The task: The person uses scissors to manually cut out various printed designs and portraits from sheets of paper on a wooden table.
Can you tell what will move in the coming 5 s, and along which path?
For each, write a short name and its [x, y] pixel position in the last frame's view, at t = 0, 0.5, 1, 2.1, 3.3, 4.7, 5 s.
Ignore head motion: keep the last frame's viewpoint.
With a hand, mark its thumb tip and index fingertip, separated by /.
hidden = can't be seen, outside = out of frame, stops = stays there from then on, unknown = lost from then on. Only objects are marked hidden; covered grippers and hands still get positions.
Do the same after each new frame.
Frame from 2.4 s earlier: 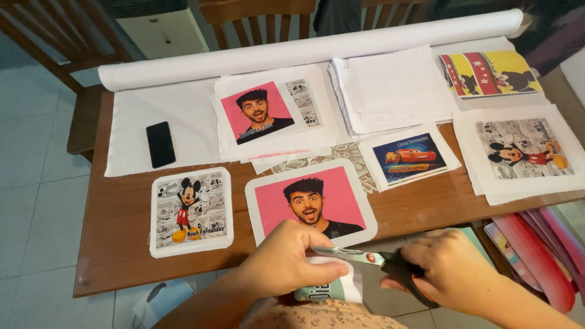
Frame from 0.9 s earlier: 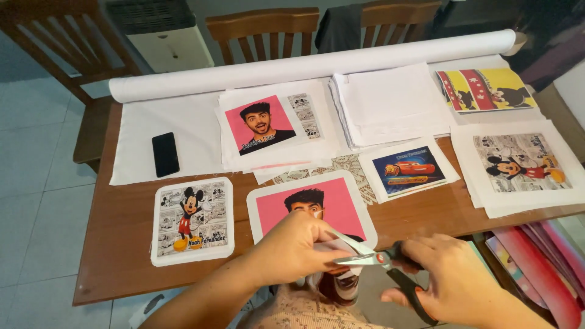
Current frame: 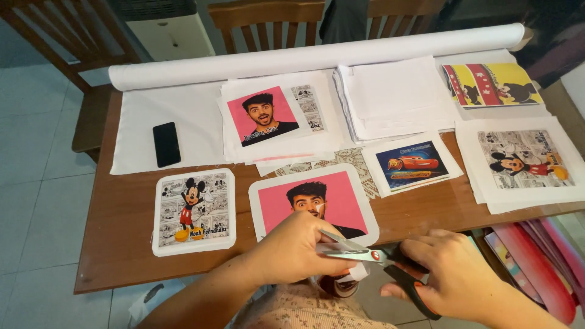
black-handled scissors: [384, 258] [392, 262] [391, 264] [388, 263] [385, 257] [386, 185] [310, 184]
street portrait print labeled Alexis Diaz: [342, 277] [332, 284] [318, 281] [319, 282] [326, 282] [298, 229] [223, 229]
left hand: [353, 267]/[359, 262] [339, 267]/[323, 277] [338, 257]/[343, 257] [341, 262]/[340, 260] [348, 262]/[341, 268] [243, 235]/[250, 224] [171, 232]/[162, 246]
right hand: [381, 293]/[419, 274] [392, 293]/[426, 277] [389, 298]/[428, 282] [390, 298]/[428, 277] [387, 283]/[421, 270] [357, 212]/[385, 226] [287, 213]/[308, 226]

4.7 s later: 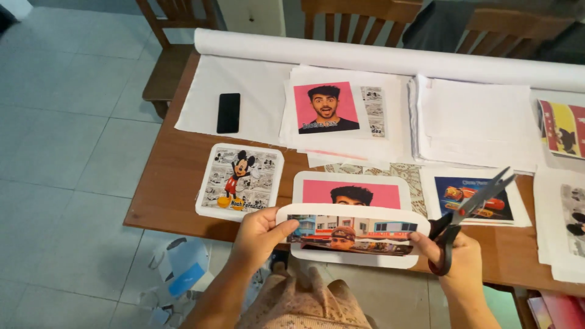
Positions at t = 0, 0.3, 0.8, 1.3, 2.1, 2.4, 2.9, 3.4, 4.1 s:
black-handled scissors: [456, 218] [370, 193] [279, 155] [279, 147] [409, 288] [381, 272] [335, 217] [339, 217] [421, 304]
street portrait print labeled Alexis Diaz: [351, 235] [282, 216] [238, 190] [241, 183] [232, 179] stops
left hand: [296, 224]/[303, 214] [227, 200]/[216, 211] [207, 156]/[206, 157] [212, 149]/[211, 150] [223, 184]/[228, 164] [237, 121]/[220, 103] [238, 108]/[216, 96] [238, 108]/[213, 91] [318, 215]/[337, 196]
right hand: [413, 235]/[442, 259] [339, 214]/[357, 233] [276, 170]/[282, 173] [277, 159]/[281, 161] [392, 269]/[384, 276] [366, 259]/[367, 266] [331, 237]/[346, 221] [333, 237]/[350, 222] [412, 276]/[405, 291]

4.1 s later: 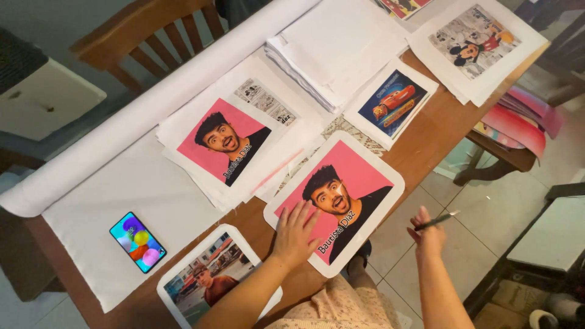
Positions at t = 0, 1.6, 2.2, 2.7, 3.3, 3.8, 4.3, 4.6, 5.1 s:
black-handled scissors: [444, 218] hidden outside [549, 207] [455, 156] [437, 177] [530, 206] [557, 220] [542, 255]
large pink portrait print with rounded corners: [335, 203] hidden [528, 226] [520, 220] [355, 182] [334, 194] [327, 195] [332, 201] [334, 201]
left hand: [321, 240]/[319, 212] [347, 167]/[317, 157] [535, 261]/[533, 240] [452, 263]/[455, 257] [313, 243]/[320, 240] [315, 256]/[317, 242] [330, 264]/[320, 247] [346, 256]/[333, 241] [530, 237]/[521, 236]

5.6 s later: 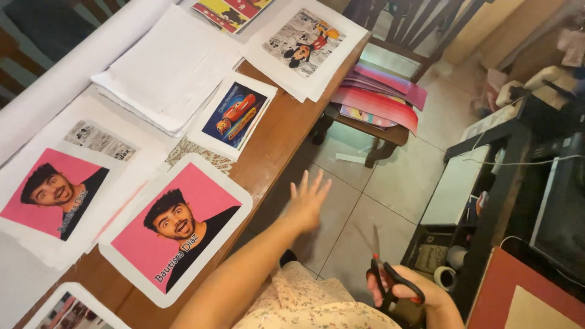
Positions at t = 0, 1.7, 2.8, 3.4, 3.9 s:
black-handled scissors: [380, 265] [263, 238] [266, 238] [252, 234] [199, 204]
street portrait print labeled Alexis Diaz: [64, 313] [64, 313] [64, 313] [64, 313] outside
small square pink portrait print: [55, 194] [48, 190] [41, 189] [111, 232] [108, 234]
left hand: [307, 206]/[327, 184] [80, 241]/[74, 230] [59, 233]/[57, 236] [134, 275]/[134, 276] outside
right hand: [398, 280]/[370, 286] [250, 255]/[262, 258] [255, 255]/[263, 259] [244, 252]/[252, 253] [216, 214]/[209, 196]

